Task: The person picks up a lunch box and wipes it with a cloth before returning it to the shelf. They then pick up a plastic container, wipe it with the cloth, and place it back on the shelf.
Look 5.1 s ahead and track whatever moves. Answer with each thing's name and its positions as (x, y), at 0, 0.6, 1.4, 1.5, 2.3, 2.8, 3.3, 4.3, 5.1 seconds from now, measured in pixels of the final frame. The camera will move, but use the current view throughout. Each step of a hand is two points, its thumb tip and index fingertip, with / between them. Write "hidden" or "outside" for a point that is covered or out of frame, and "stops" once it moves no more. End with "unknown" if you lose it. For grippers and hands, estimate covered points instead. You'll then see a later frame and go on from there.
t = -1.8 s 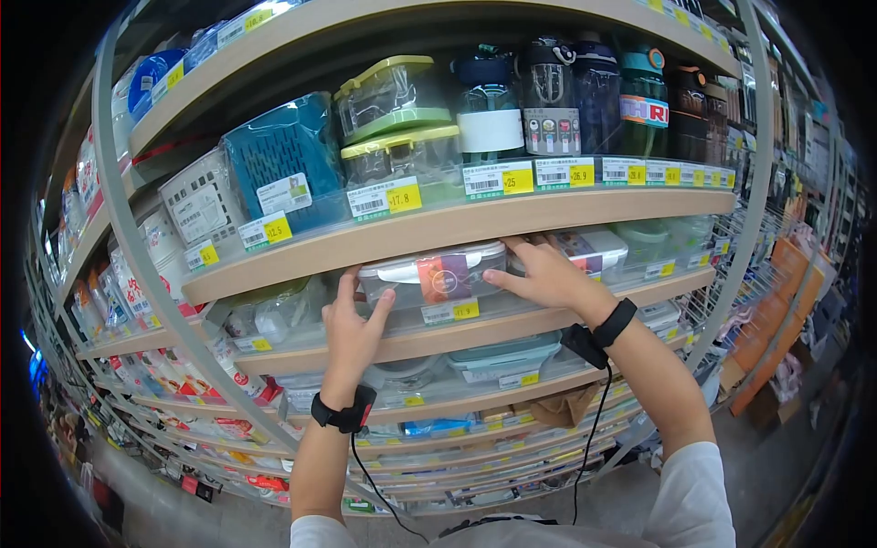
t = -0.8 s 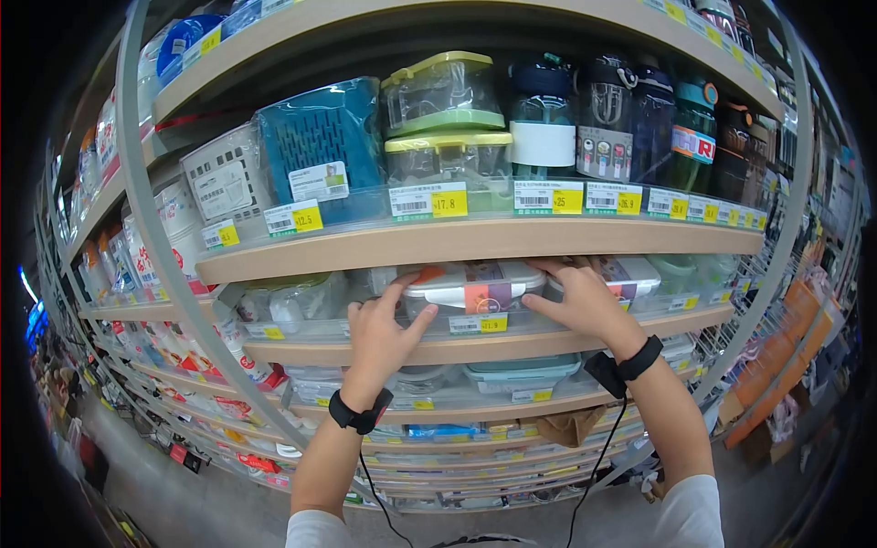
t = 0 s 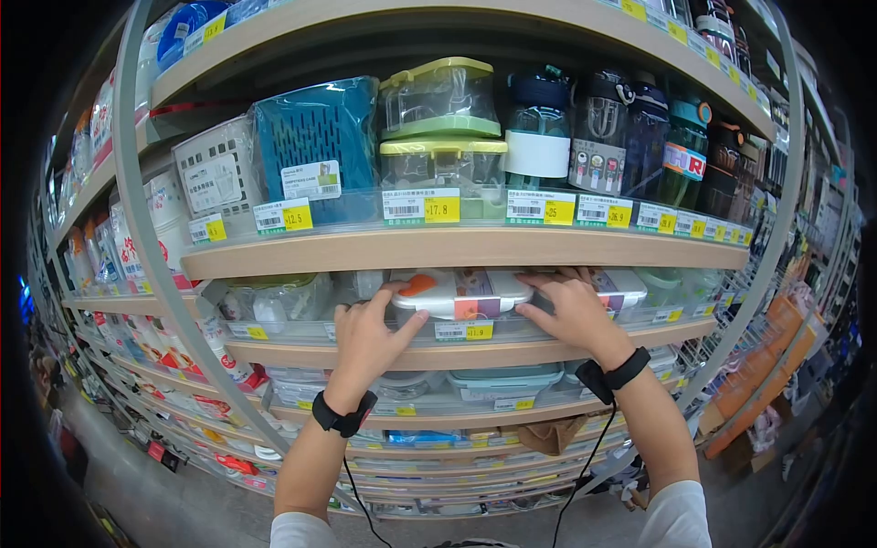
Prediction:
clear plastic container with small spoons: (359, 286) (359, 286) (359, 286) (359, 286) (359, 286) (359, 286) (359, 286) (353, 278) (349, 271)
left hand: (424, 319)/(404, 290) (424, 314)/(409, 287) (403, 364)/(390, 331) (405, 378)/(394, 351) (448, 494)/(442, 481) (318, 502)/(316, 492) (312, 501)/(313, 490) (307, 507)/(311, 497) (309, 507)/(312, 497)
right hand: (524, 309)/(525, 278) (566, 306)/(574, 283) (600, 543)/(601, 526) (624, 545)/(627, 533) (569, 484)/(571, 480) (426, 468)/(430, 463) (328, 304)/(349, 288) (355, 274)/(375, 247) (359, 245)/(370, 226)

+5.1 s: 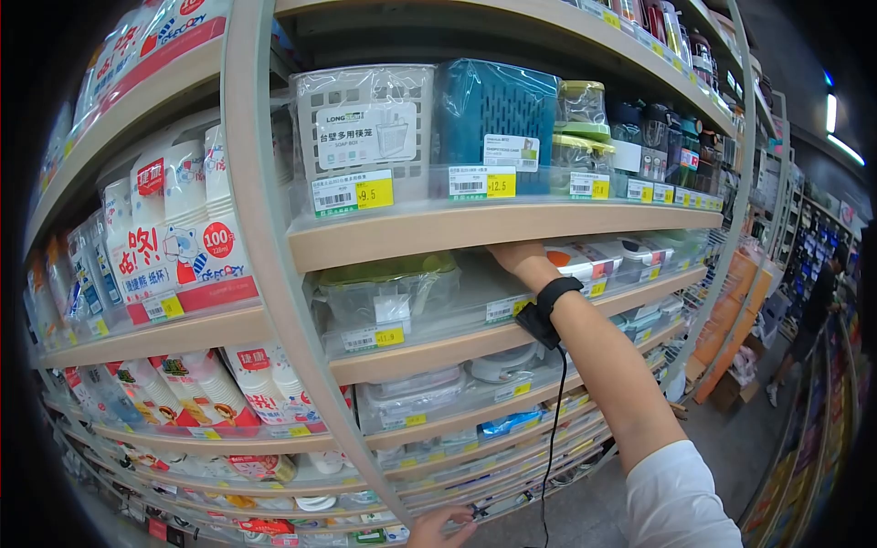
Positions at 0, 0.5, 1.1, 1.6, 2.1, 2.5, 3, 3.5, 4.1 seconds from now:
clear plastic container with small spoons: (473, 255) (478, 251) (479, 253) (476, 251) (472, 253) (466, 254) (481, 260) (495, 266) (497, 269)
left hand: (472, 525)/(470, 513) (480, 527)/(477, 513) (486, 530)/(483, 515) (491, 533)/(487, 518) (489, 535)/(485, 519) (492, 533)/(490, 517) (498, 531)/(495, 516) (506, 533)/(500, 518) (499, 536)/(496, 521)
right hand: (480, 229)/(485, 211) (506, 240)/(509, 227) (508, 247)/(514, 237) (495, 248)/(501, 241) (487, 248)/(498, 239) (477, 254)/(489, 248) (493, 271)/(513, 260) (512, 283)/(530, 279) (519, 287)/(535, 284)

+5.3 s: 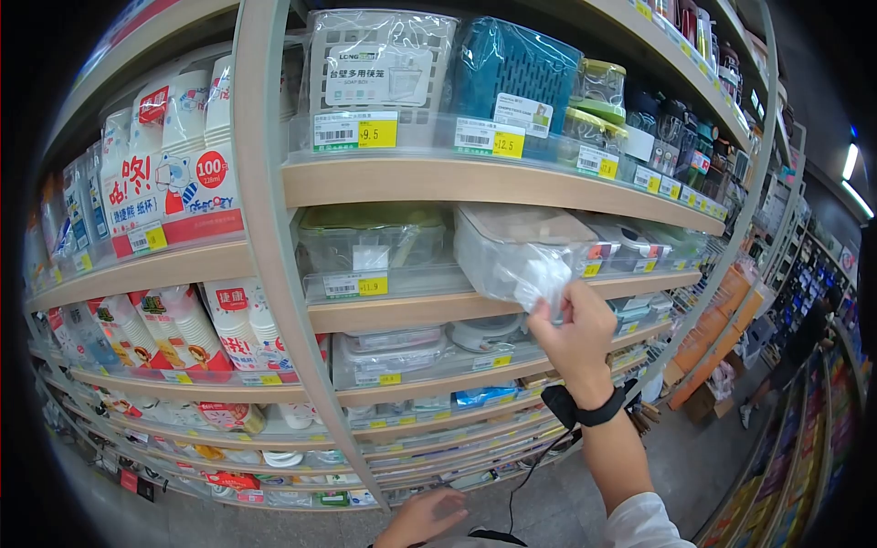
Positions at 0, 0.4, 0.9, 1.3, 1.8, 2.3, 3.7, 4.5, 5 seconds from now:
clear plastic container with small spoons: (522, 253) (543, 344) (552, 417) (593, 421) (588, 434) (590, 452) (603, 451) (601, 453) (600, 467)
brown cloth: hidden (621, 359) (621, 359) (621, 359) (621, 359) (597, 371) (633, 405) (670, 380) (646, 416)
left hand: (466, 513)/(462, 498) (466, 496)/(458, 477) (560, 471)/(514, 430) (605, 451)/(571, 429) (598, 460)/(566, 441) (589, 478)/(571, 470) (608, 478)/(594, 450) (607, 480)/(587, 453) (605, 489)/(594, 455)
right hand: (542, 308)/(565, 315) (563, 406)/(584, 399) (579, 449)/(591, 438) (616, 448)/(623, 439) (627, 392)/(623, 395) (602, 366)/(591, 365) (608, 417)/(594, 396) (651, 391)/(638, 378) (614, 448)/(606, 415)

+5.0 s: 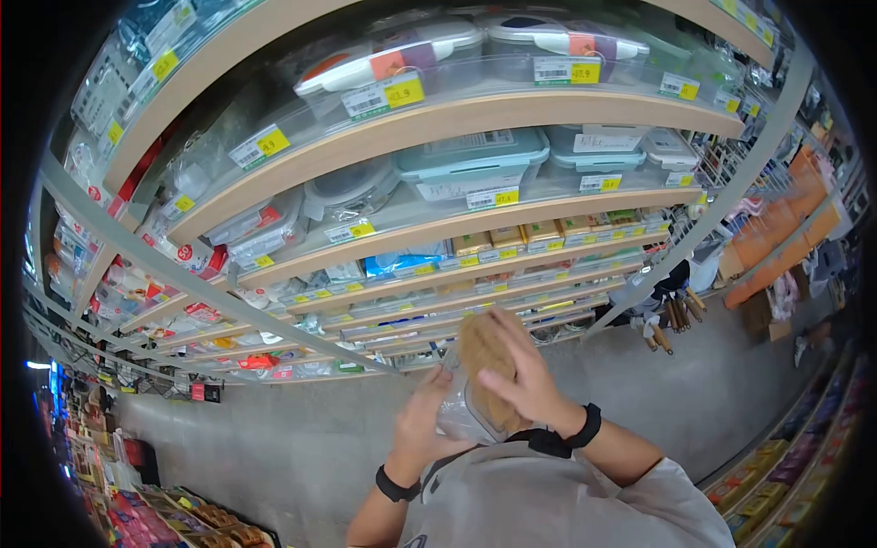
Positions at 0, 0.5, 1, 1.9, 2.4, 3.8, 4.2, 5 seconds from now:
clear plastic container with small spoons: (467, 400) (389, 388) (365, 374) (424, 380) (421, 391) (417, 389) (409, 403) (403, 382)
brown cloth: (486, 363) (474, 374) (427, 370) (507, 358) (506, 372) (502, 383) (507, 376) (498, 381)
left hand: (475, 432)/(450, 381) (384, 436)/(353, 375) (345, 415)/(338, 361) (382, 428)/(366, 354) (360, 416)/(387, 374) (380, 432)/(372, 365) (359, 434)/(370, 367) (388, 441)/(361, 369)
right hand: (477, 382)/(485, 326) (491, 359)/(479, 355) (411, 407)/(425, 366) (488, 405)/(488, 364) (485, 414)/(479, 365) (472, 426)/(476, 364) (472, 409)/(491, 360) (452, 403)/(473, 369)

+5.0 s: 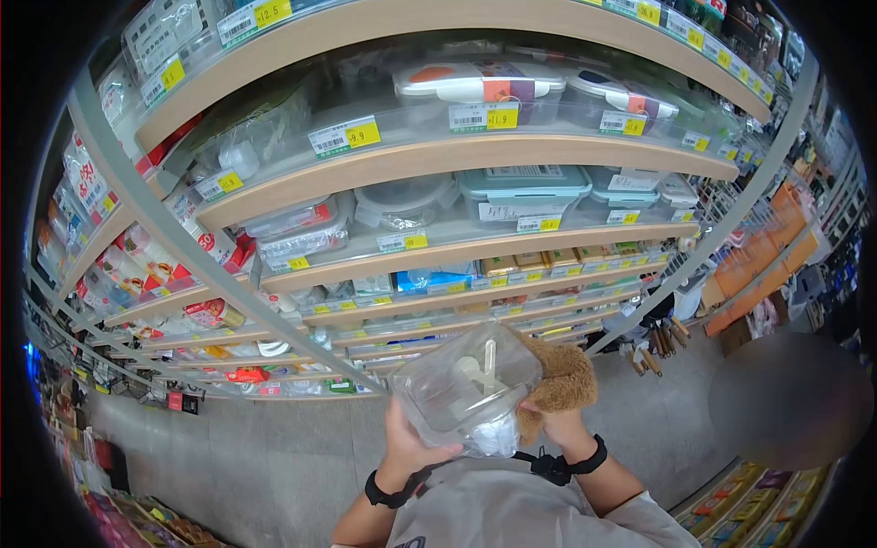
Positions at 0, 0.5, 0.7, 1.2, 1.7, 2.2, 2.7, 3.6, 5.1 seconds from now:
clear plastic container with small spoons: (466, 388) (448, 385) (456, 390) (451, 399) (448, 384) (440, 373) (441, 369) (446, 371) (459, 403)
brown cloth: (559, 381) (575, 377) (573, 381) (525, 398) (517, 414) (539, 480) (551, 362) (517, 382) (558, 381)
left hand: (461, 444)/(424, 376) (422, 427)/(403, 376) (429, 419)/(414, 378) (452, 442)/(420, 374) (458, 437)/(413, 377) (447, 417)/(400, 366) (430, 403)/(398, 354) (457, 422)/(415, 357) (420, 440)/(418, 385)
right hand: (511, 406)/(525, 375) (555, 403)/(565, 372) (543, 410)/(564, 368) (524, 410)/(526, 380) (509, 432)/(520, 398) (521, 472)/(527, 448) (535, 377)/(562, 352) (516, 390)/(533, 377) (531, 415)/(525, 368)

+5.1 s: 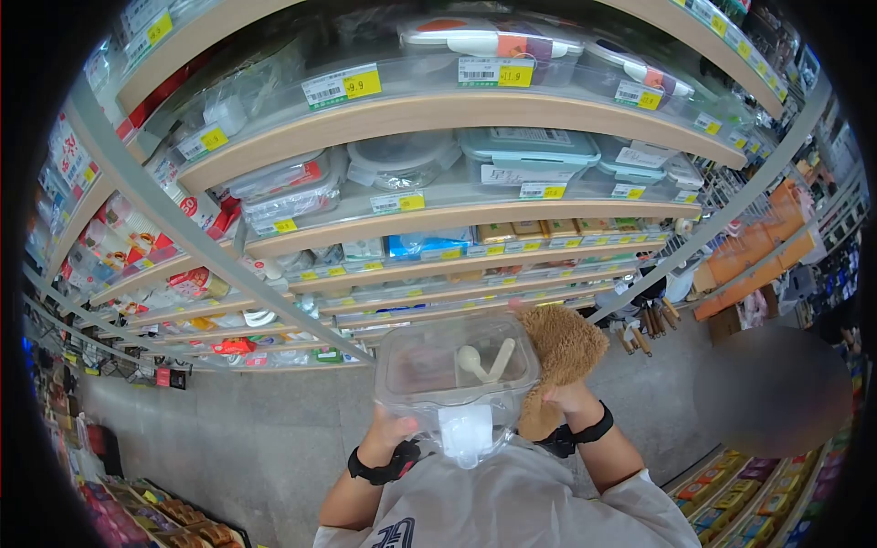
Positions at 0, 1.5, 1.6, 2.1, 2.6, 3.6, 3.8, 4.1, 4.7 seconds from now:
clear plastic container with small spoons: (456, 377) (447, 346) (439, 341) (443, 325) (433, 323) (498, 359) (519, 346) (556, 338) (574, 329)
brown cloth: (560, 356) (536, 333) (531, 339) (522, 336) (521, 346) (573, 354) (584, 353) (609, 349) (627, 342)
left hand: (415, 418)/(412, 357) (422, 375)/(398, 336) (426, 368)/(389, 330) (455, 374)/(383, 327) (440, 371)/(378, 319) (453, 364)/(443, 330) (470, 357)/(462, 333) (549, 365)/(511, 326) (573, 364)/(531, 316)
right hand: (532, 392)/(525, 341) (542, 322)/(517, 313) (552, 322)/(516, 315) (465, 376)/(480, 331) (484, 369)/(506, 327) (559, 355)/(546, 344) (575, 343)/(567, 331) (596, 349)/(595, 335) (631, 342)/(613, 332)

